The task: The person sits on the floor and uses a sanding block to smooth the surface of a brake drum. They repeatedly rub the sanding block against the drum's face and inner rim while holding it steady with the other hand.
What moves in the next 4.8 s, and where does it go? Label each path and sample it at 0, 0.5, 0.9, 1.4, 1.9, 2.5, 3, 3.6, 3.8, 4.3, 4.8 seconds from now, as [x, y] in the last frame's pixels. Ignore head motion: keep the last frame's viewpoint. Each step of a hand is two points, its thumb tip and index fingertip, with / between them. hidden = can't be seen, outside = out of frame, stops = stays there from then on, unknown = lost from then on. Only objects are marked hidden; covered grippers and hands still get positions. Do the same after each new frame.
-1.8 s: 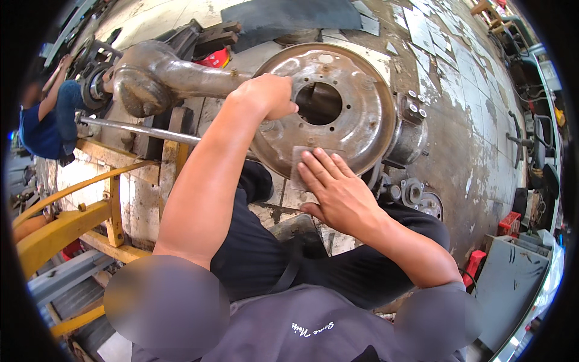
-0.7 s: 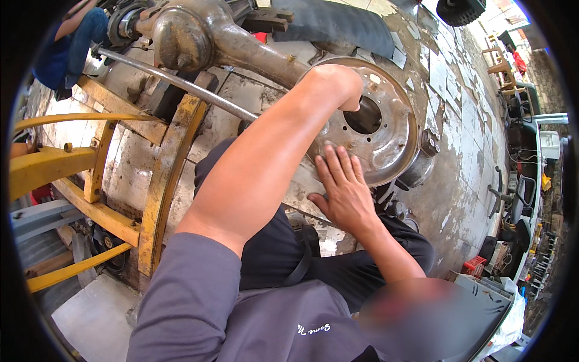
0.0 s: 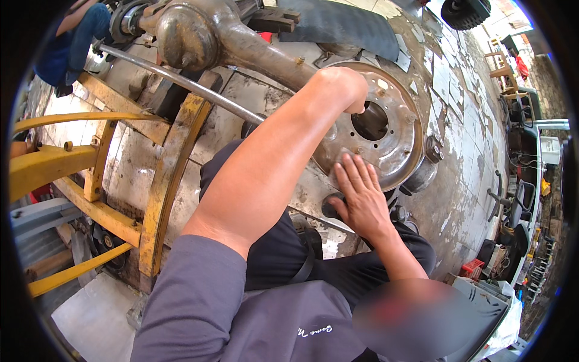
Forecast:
gray-brown sanding pad: [354, 173] [353, 177] [349, 171] [356, 179] [358, 181] [345, 168] [341, 164] [344, 172] [360, 179] [352, 174] [361, 181]
right hand: [329, 199]/[338, 163] [325, 203]/[336, 167] [325, 198]/[333, 162] [330, 202]/[338, 167] [330, 203]/[340, 167] [321, 195]/[332, 159] [317, 192]/[329, 156] [322, 199]/[330, 162] [333, 205]/[340, 168] [328, 202]/[333, 166] [337, 207]/[345, 174]

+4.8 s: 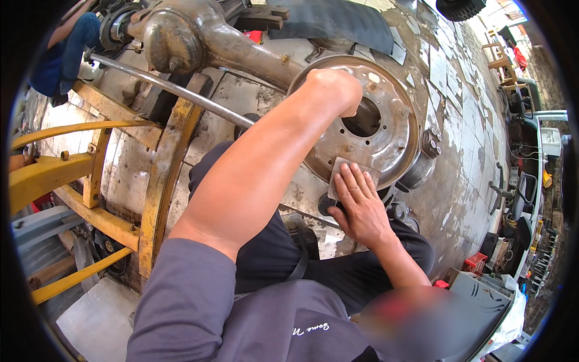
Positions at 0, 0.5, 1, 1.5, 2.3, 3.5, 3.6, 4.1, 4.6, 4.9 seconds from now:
gray-brown sanding pad: [353, 179] [350, 177] [349, 174] [348, 174] [342, 176] [345, 176] [340, 173] [351, 166] [340, 169] [332, 168]
left hand: [348, 112]/[334, 103] [348, 112]/[332, 103] [345, 110]/[334, 95] [318, 122]/[316, 87] [306, 127]/[296, 92] [311, 135]/[304, 100] stops
right hand: [329, 207]/[336, 172] [327, 201]/[332, 166] [324, 196]/[333, 164] [319, 189]/[332, 156] [323, 194]/[337, 158] [338, 192]/[341, 163] [333, 191]/[336, 163] [340, 183]/[341, 156] [331, 185]/[331, 156] [328, 185]/[331, 158]

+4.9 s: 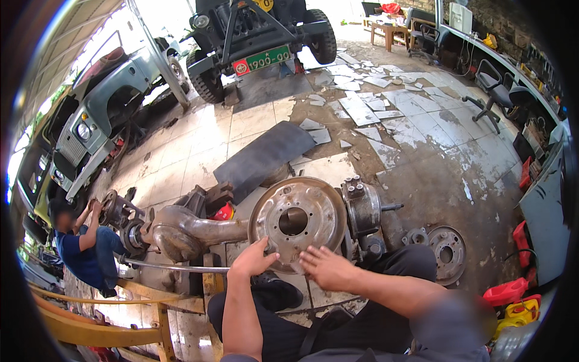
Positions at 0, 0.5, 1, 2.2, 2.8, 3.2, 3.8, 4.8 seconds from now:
right hand: [312, 274]/[304, 256] [313, 270]/[306, 252] [311, 272]/[304, 255] [315, 276]/[304, 262] stops

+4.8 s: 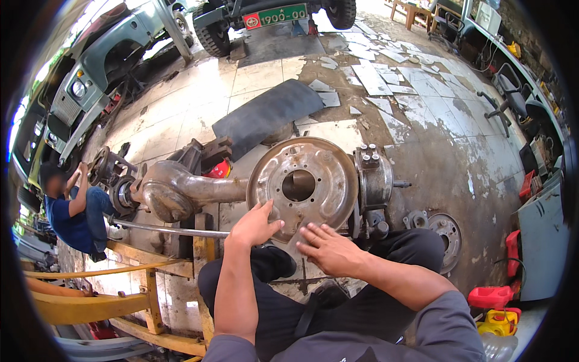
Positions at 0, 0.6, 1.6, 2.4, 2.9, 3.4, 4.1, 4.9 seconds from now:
gray-brown sanding pad: [306, 241] [319, 223] [322, 218] [308, 240] [324, 215] [311, 234] [312, 231] [327, 212]
right hand: [314, 251]/[303, 234] [321, 239]/[313, 220] [327, 237]/[317, 220] [322, 250]/[309, 236] [331, 234]/[319, 218] [324, 246]/[312, 230] [324, 245]/[312, 229] [334, 232]/[322, 214]

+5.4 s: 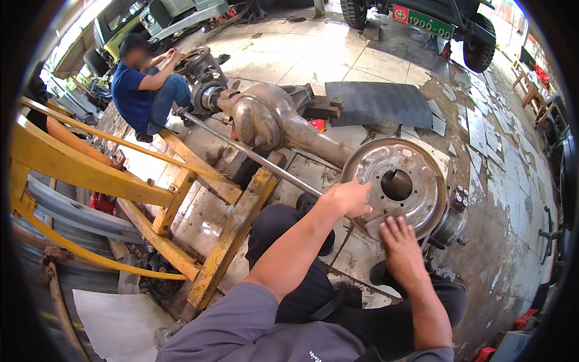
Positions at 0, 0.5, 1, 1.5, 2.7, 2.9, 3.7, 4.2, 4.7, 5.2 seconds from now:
gray-brown sanding pad: [385, 226] [387, 229] [389, 228] [384, 230] [396, 220] [382, 224] [399, 219] [381, 228] [397, 224] [392, 225]
right hand: [390, 245]/[385, 225] [392, 248]/[387, 228] [390, 248]/[386, 229] [392, 250]/[386, 230] [398, 242]/[393, 220] [389, 247]/[384, 225] [391, 241]/[390, 219] [388, 247]/[384, 226] [400, 243]/[396, 222] [400, 244]/[394, 223]

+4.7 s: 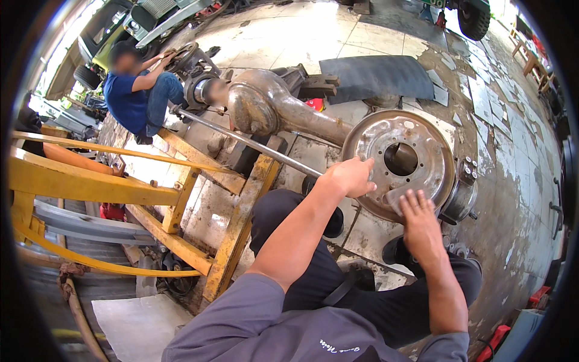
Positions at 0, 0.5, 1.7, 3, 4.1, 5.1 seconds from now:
gray-brown sanding pad: [405, 200] [399, 201] [400, 202] [411, 196] [390, 206] [385, 213]
right hand: [409, 219]/[404, 198] [410, 221]/[401, 199] [407, 223]/[400, 201] [408, 221]/[402, 199] [401, 226]/[394, 207] [398, 229]/[391, 208]

